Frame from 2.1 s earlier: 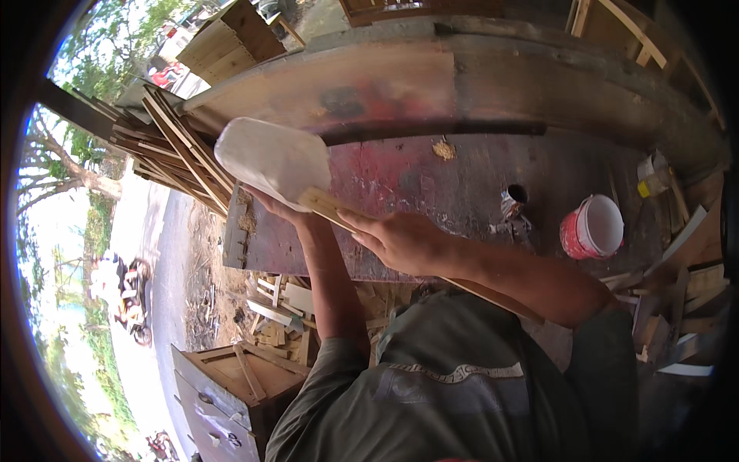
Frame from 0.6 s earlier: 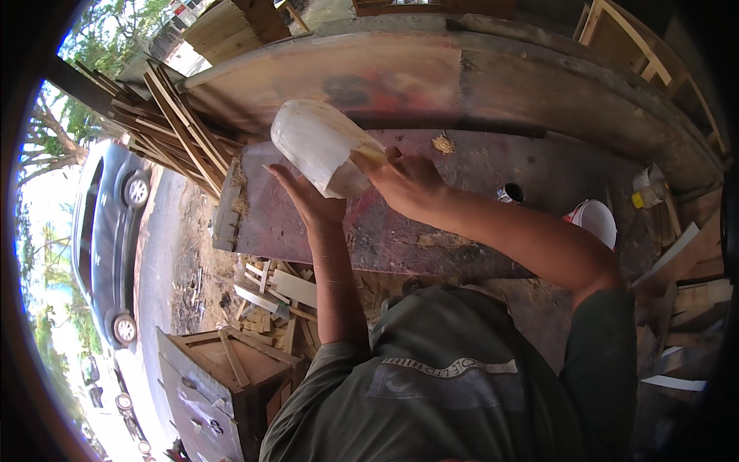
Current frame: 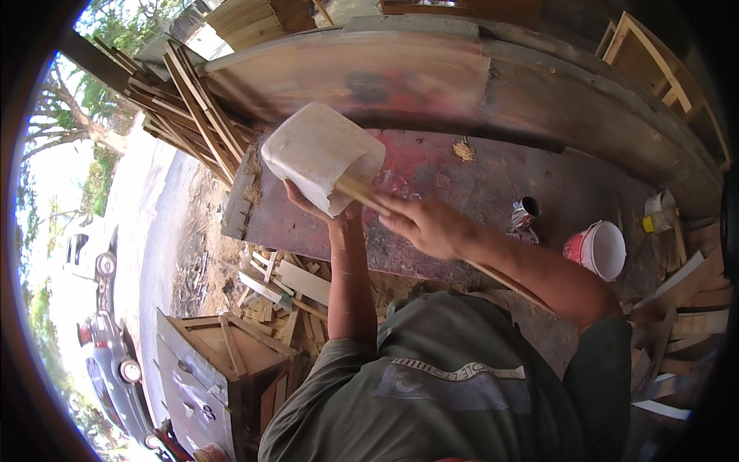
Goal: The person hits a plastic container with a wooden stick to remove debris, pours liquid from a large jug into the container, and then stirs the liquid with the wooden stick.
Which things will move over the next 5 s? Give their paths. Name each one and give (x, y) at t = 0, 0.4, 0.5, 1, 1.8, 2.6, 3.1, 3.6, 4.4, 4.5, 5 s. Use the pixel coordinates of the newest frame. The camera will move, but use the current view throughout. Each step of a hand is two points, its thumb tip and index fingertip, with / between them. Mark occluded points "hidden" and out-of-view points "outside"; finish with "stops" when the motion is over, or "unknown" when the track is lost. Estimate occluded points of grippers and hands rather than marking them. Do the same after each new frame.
translucent white plastic container: (321, 157) (308, 160) (319, 152) (309, 153) (310, 142) (287, 141) (295, 151) (299, 151) (294, 153) (314, 144) (294, 161)
long flat wooden stick: (445, 245) (362, 210) (448, 238) (351, 217) (351, 153) (341, 203) (341, 224) (351, 207) (361, 212) (346, 185) (427, 277)
left hand: (283, 183)/(300, 141) (285, 181)/(298, 139) (283, 179)/(297, 137) (281, 181)/(294, 138) (285, 163)/(296, 125) (282, 154)/(295, 118) (286, 143)/(310, 103) (294, 157)/(309, 115) (285, 156)/(311, 108) (297, 155)/(321, 108) (281, 178)/(306, 131)
right hand: (384, 224)/(371, 195) (381, 232)/(373, 212) (377, 238)/(368, 217) (376, 225)/(361, 200) (350, 182)/(344, 165) (366, 237)/(351, 199) (363, 245)/(345, 210) (364, 243)/(350, 213) (386, 241)/(368, 208) (367, 216)/(358, 181) (352, 245)/(342, 211)

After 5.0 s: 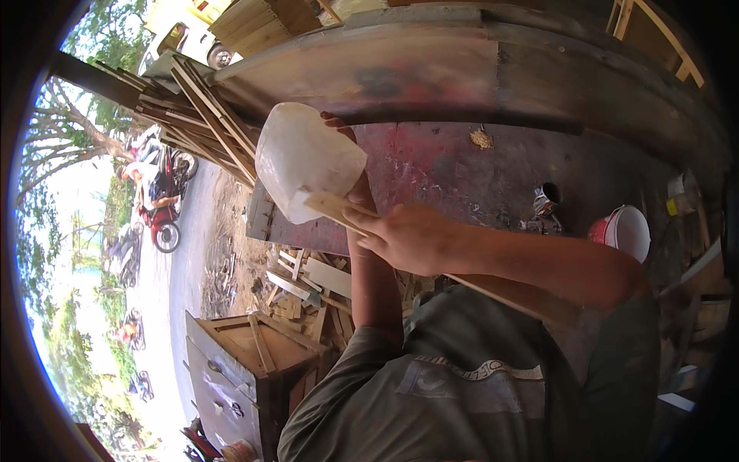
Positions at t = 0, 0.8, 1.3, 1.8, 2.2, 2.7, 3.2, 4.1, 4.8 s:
translucent white plastic container: (307, 161) (331, 140) (336, 121) (357, 136) (349, 124) (316, 142) (310, 149) (340, 133) (312, 160)
long flat wooden stick: (445, 273) (412, 169) (384, 154) (393, 141) (482, 235) (439, 224) (401, 190) (466, 234) (454, 266)
left hand: (294, 179)/(317, 130) (304, 174)/(317, 139) (281, 156)/(302, 122) (302, 147)/(319, 115) (298, 144)/(315, 112) (293, 155)/(303, 123) (304, 140)/(315, 109) (308, 150)/(327, 112) (286, 160)/(304, 119)
right hand: (367, 241)/(357, 208) (425, 195)/(414, 152) (396, 177)/(376, 139) (403, 155)/(382, 130) (395, 184)/(384, 161) (396, 217)/(387, 189) (417, 220)/(399, 181) (387, 188)/(384, 160) (410, 252)/(394, 210)

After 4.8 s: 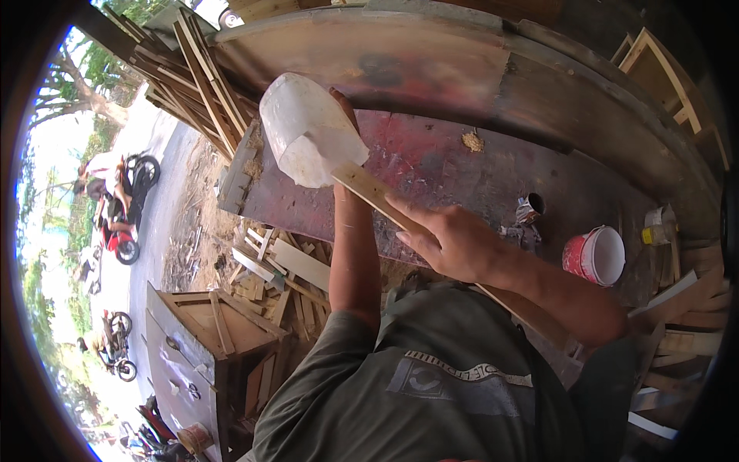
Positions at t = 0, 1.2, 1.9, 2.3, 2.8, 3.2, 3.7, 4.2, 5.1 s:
translucent white plastic container: (311, 131) (325, 138) (318, 125) (313, 120) (313, 116) (307, 118) (307, 121) (324, 132) (350, 125)
long flat wooden stick: (450, 256) (389, 194) (364, 174) (350, 179) (372, 150) (368, 193) (470, 210) (563, 225) (455, 236)
left hand: (285, 126)/(310, 88) (281, 169)/(299, 117) (283, 150)/(305, 95) (290, 137)/(316, 85) (295, 125)/(310, 88) (300, 125)/(315, 90) (290, 128)/(308, 91) (290, 141)/(315, 98) (300, 143)/(323, 105)
right hand: (406, 238)/(395, 193) (408, 220)/(389, 182) (383, 208)/(368, 174) (365, 211)/(350, 177) (388, 175)/(373, 144) (385, 224)/(367, 182) (450, 208)/(450, 170) (571, 176)/(562, 166) (435, 232)/(418, 192)

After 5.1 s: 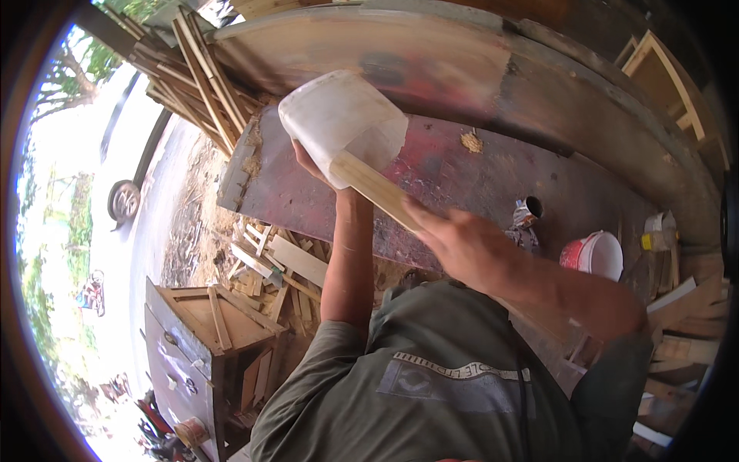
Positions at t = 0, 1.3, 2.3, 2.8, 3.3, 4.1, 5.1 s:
translucent white plastic container: (343, 127) (319, 131) (331, 123) (309, 142) (305, 130) (319, 120) (293, 171)
long flat wooden stick: (445, 243) (459, 259) (444, 251) (410, 235) (409, 232) (425, 165) (507, 230)
left hand: (293, 145)/(316, 106) (301, 121)/(328, 84) (282, 145)/(295, 112) (295, 141)/(317, 105) (271, 156)/(287, 114) (274, 150)/(284, 112) (320, 162)/(296, 148)
right hand: (425, 238)/(408, 198) (431, 258)/(393, 197) (428, 245)/(400, 192) (438, 247)/(400, 202) (428, 248)/(388, 209) (449, 181)/(395, 145) (505, 270)/(503, 245)

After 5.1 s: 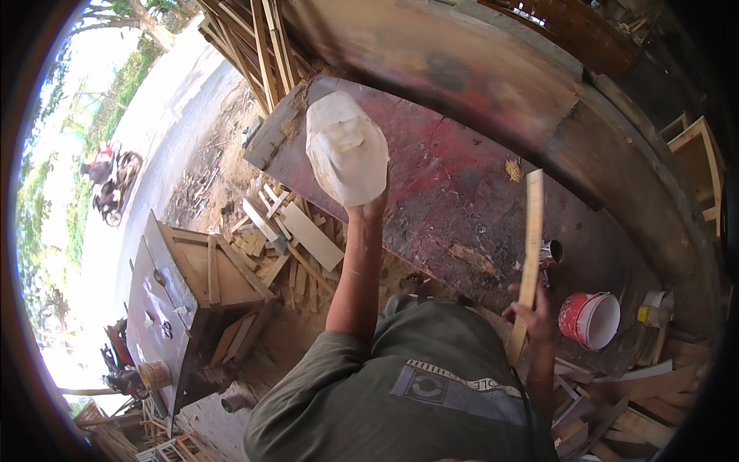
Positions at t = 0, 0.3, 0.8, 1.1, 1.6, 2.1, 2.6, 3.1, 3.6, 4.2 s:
translucent white plastic container: (346, 149) (348, 149) (382, 170) (396, 184) (397, 183) (399, 184) (405, 183) (411, 183) stops
long flat wooden stick: (530, 268) (532, 244) (491, 171) (670, 276) (610, 203) (619, 233) (604, 261) (452, 212) (508, 152) (467, 198)
left hand: (378, 149)/(356, 127) (367, 145)/(353, 124) (389, 185)/(361, 164) (399, 202)/(373, 181) (401, 202)/(375, 182) (403, 203)/(378, 184) (408, 201)/(384, 184) (412, 201)/(387, 183) (410, 201)/(386, 185) (415, 205)/(391, 187)
right hand: (518, 305)/(522, 281) (525, 291)/(526, 267) (532, 251)/(534, 242) (673, 258)/(674, 200) (542, 200)/(529, 181) (548, 222)/(527, 221) (514, 255)/(510, 253) (495, 267)/(500, 277) (498, 257)/(497, 267) (498, 264)/(504, 270)

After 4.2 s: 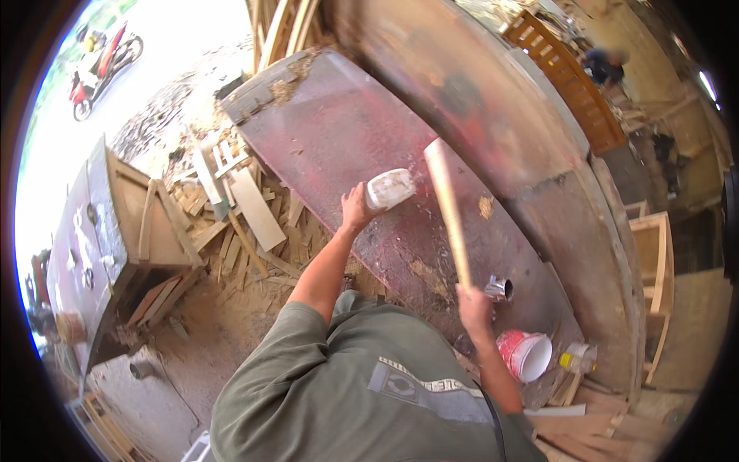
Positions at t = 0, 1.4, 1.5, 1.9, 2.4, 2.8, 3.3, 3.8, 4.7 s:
translucent white plastic container: (390, 188) (377, 179) (384, 180) (444, 213) hidden hidden hidden (492, 278) (489, 258)
long flat wooden stick: (453, 222) (551, 274) (538, 265) (478, 261) (476, 248) (474, 236) (472, 220) stops
left hand: (386, 211)/(366, 186) (345, 183)/(373, 169) (352, 183)/(381, 169) (410, 218)/(436, 205) unknown
right hand: (462, 288)/(466, 295) (506, 301)/(517, 282) (505, 297)/(508, 284) (466, 277)/(476, 267) (545, 285)/(548, 274) (569, 309)/(575, 295) (579, 327)/(587, 311) (500, 291)/(500, 273) (475, 246)/(476, 237)

